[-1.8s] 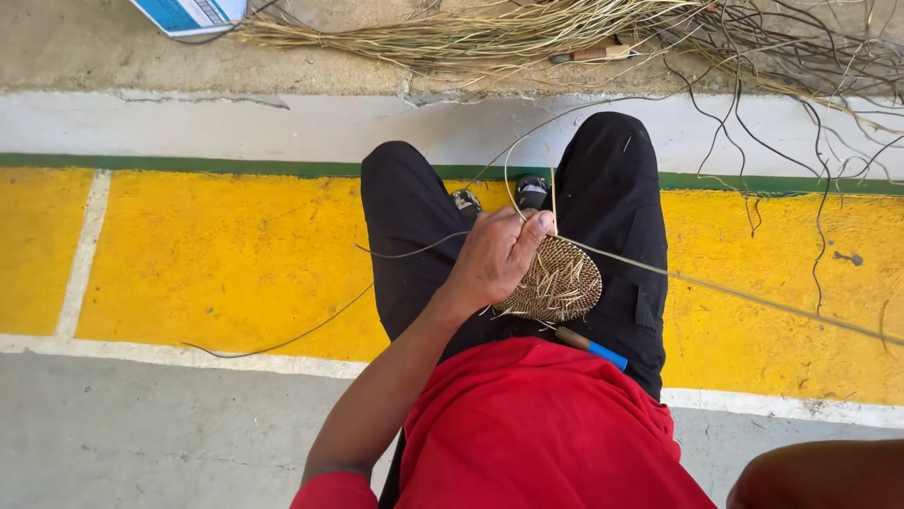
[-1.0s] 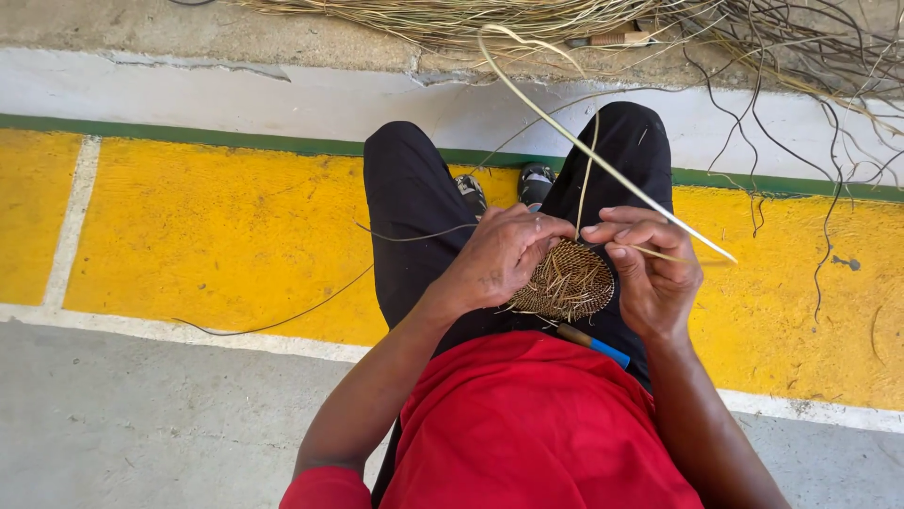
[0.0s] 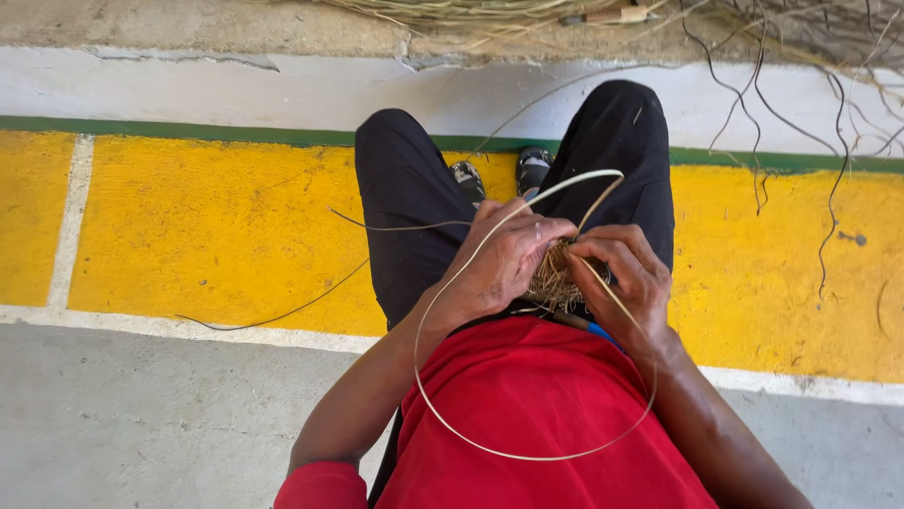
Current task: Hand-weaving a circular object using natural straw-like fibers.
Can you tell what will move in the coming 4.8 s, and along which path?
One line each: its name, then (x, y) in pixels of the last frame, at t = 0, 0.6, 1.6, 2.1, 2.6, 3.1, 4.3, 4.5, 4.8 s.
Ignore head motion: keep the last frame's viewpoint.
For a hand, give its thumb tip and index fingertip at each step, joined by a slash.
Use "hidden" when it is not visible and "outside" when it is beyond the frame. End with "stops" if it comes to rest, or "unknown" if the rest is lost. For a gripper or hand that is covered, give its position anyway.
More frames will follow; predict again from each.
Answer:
round woven fiber mat: (555, 279) (557, 282) (568, 315) (559, 313) (562, 307) (568, 302) (573, 293) (575, 299) (569, 294)
long pale weaving strand: (421, 385) (426, 392) (405, 411) (377, 410) (532, 406) (591, 217) (617, 378) (602, 212) (628, 181)
left hand: (547, 250)/(572, 230) (549, 256)/(572, 235) (556, 313)/(565, 304) (550, 299)/(563, 292) (542, 293)/(557, 287) (549, 282)/(565, 274) (560, 271)/(596, 261) (566, 283)/(602, 273) (557, 262)/(593, 251)
right hand: (570, 257)/(579, 249) (571, 267)/(578, 257) (590, 267)/(582, 258) (583, 307)/(576, 296) (594, 254)/(579, 254) (778, 43)/(760, 77) (600, 224)/(595, 234) (649, 78)/(650, 116) (602, 205)/(588, 200)

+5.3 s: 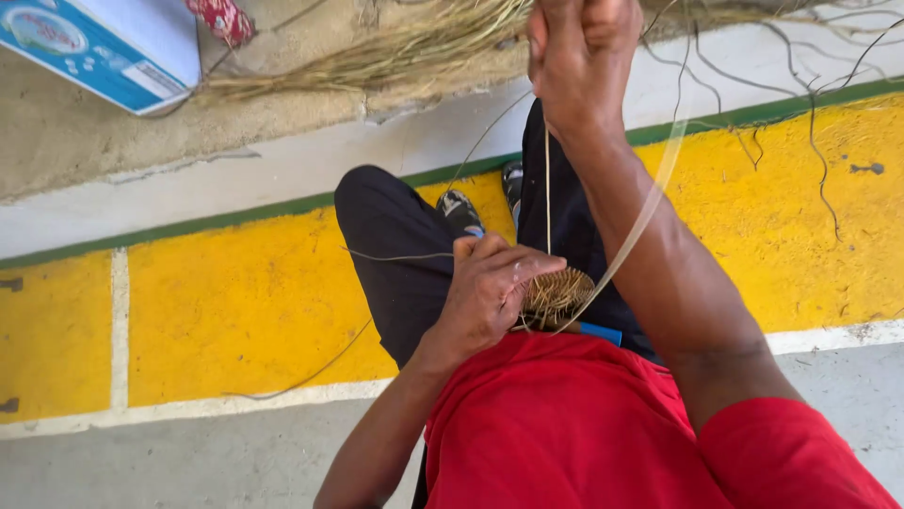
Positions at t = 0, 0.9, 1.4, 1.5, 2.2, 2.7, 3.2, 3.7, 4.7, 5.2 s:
round woven fiber mat: (549, 296) (533, 284) (531, 285) (528, 275) (517, 265) (518, 272) (521, 281) (537, 316) (557, 323) (535, 297)
long pale weaving strand: (548, 177) (505, 216) (478, 186) (461, 179) (537, 55) (462, 85) (402, 149) (401, 294) (566, 216) (581, 264)
left hand: (536, 284)/(566, 269) (523, 232)/(538, 221) (519, 226)/(536, 225) (509, 213)/(529, 217) (501, 211)/(510, 205) (508, 226)/(510, 220) (512, 239)/(513, 234) (515, 308)/(521, 301) (535, 319)/(547, 309) (528, 276)/(536, 269)
right hand: outside/(540, 34) (580, 257)/(564, 260) (562, 239)/(552, 249) (583, 239)/(564, 247) (561, 238)/(565, 230) (535, 236)/(540, 228) (537, 248)/(535, 237) (543, 265)/(535, 257) (583, 114)/(592, 136) (544, 232)/(544, 243)

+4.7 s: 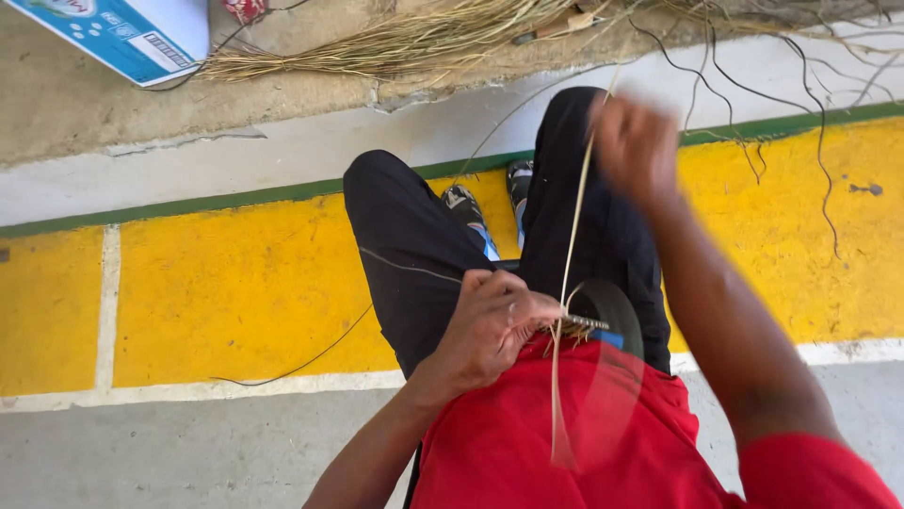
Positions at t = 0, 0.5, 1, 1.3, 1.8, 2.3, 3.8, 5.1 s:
round woven fiber mat: (565, 325) (545, 298) (553, 305) (555, 301) (551, 293) (550, 288) (516, 253) (527, 271)
long pale weaving strand: (576, 219) (592, 268) (588, 321) (545, 290) (570, 184) (518, 170) (379, 160) (371, 194)
blue-handled awl: (603, 338) (603, 338) (603, 338) (603, 338) (603, 338) (603, 338) (563, 283) (565, 301)
left hand: (543, 319)/(556, 311) (539, 276)/(548, 269) (531, 284)/(560, 268) (539, 285)/(560, 275) (538, 272)/(556, 262) (538, 272)/(556, 265) (500, 261)/(501, 243) (524, 274)/(510, 262)
right hand: (603, 117)/(609, 141) (557, 234)/(556, 244) (567, 271)/(584, 282) (550, 189)/(578, 215) (551, 237)/(551, 247) (520, 46)/(531, 76) (554, 295)/(545, 258) (552, 311)/(539, 274)

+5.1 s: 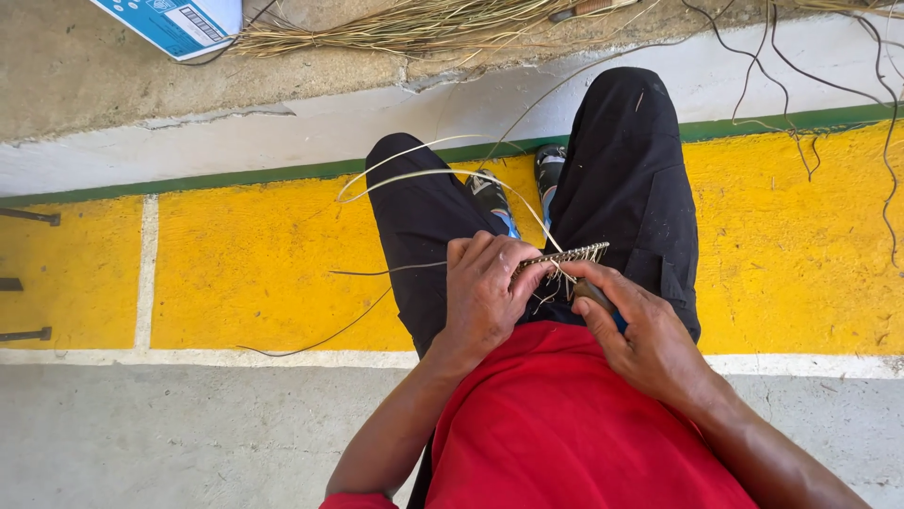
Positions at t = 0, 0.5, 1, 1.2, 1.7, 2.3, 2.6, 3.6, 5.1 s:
round woven fiber mat: (554, 262) (552, 253) (536, 249) (539, 259) (551, 253) (548, 252) (550, 247) (557, 248) (558, 241)
long pale weaving strand: (395, 178) (400, 223) (395, 153) (399, 183) (416, 172) (406, 184) (406, 181) (412, 227) (425, 250)
blue-handled awl: (593, 296) (587, 290) (576, 264) (574, 284) (590, 291) (583, 285) (582, 282) (581, 292) (576, 290)
left hand: (551, 265)/(536, 251) (554, 274)/(541, 262) (497, 289)/(484, 279) (529, 265)/(517, 239) (545, 255)/(538, 243) (547, 259)/(542, 250) (545, 256)/(539, 249) (552, 270)/(547, 255) (551, 273)/(544, 248)
right hand: (579, 304)/(567, 265) (574, 300)/(565, 266) (579, 271)/(570, 237) (575, 292)/(565, 254) (578, 296)/(567, 253) (577, 291)/(562, 257) (577, 288)/(560, 255) (578, 298)/(568, 260) (573, 298)/(563, 261)

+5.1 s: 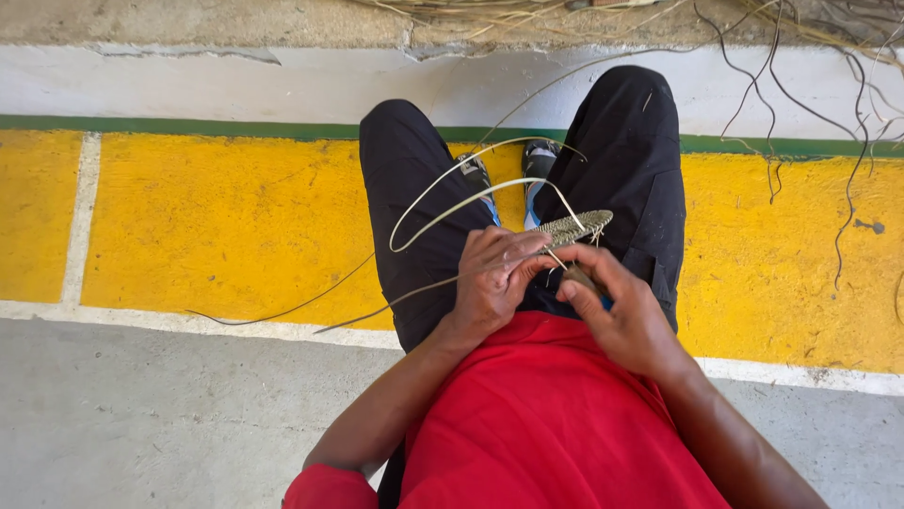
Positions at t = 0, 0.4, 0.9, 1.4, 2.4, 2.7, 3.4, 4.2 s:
long pale weaving strand: (424, 226) (425, 229) (422, 236) (432, 217) (456, 228) (459, 231) (461, 242) (488, 245)

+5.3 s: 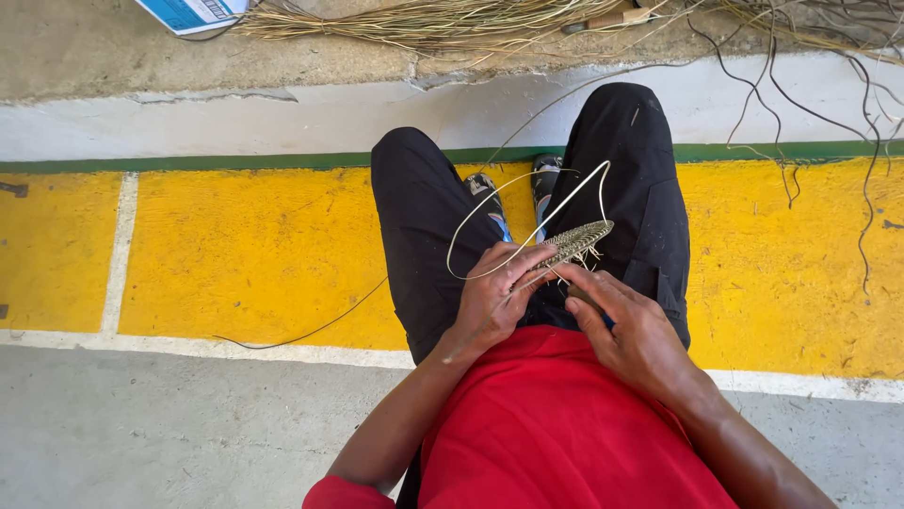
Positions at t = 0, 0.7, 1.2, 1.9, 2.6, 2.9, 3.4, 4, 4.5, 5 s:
round woven fiber mat: (568, 246) (566, 240) (540, 232) (559, 246) (533, 211) (526, 220) (537, 235) (534, 232) (543, 253) (527, 279)
long pale weaving strand: (487, 269) (492, 269) (440, 136) (487, 188) (483, 55) (447, 55) (446, 70) (438, 91) (443, 137) (419, 176)
blue-handled awl: (582, 294) (574, 287) (575, 292) (576, 287) (588, 299) (592, 323) (596, 328) (609, 318) (619, 235) (595, 248)
left hand: (547, 276)/(552, 243) (540, 276)/(551, 240) (512, 226)/(500, 211) (538, 262)/(537, 241) (495, 206)/(488, 195) (473, 201)/(477, 190) (483, 215)/(490, 203) (487, 221)/(494, 206) (493, 245)/(499, 232) (521, 278)/(516, 254)
right hand: (570, 307)/(561, 266) (565, 299)/(558, 265) (557, 301)/(551, 261) (559, 297)/(556, 257) (586, 316)/(576, 267) (593, 334)/(595, 309) (597, 335)/(595, 308) (602, 332)/(596, 298) (589, 239)/(604, 212) (562, 259)/(567, 245)

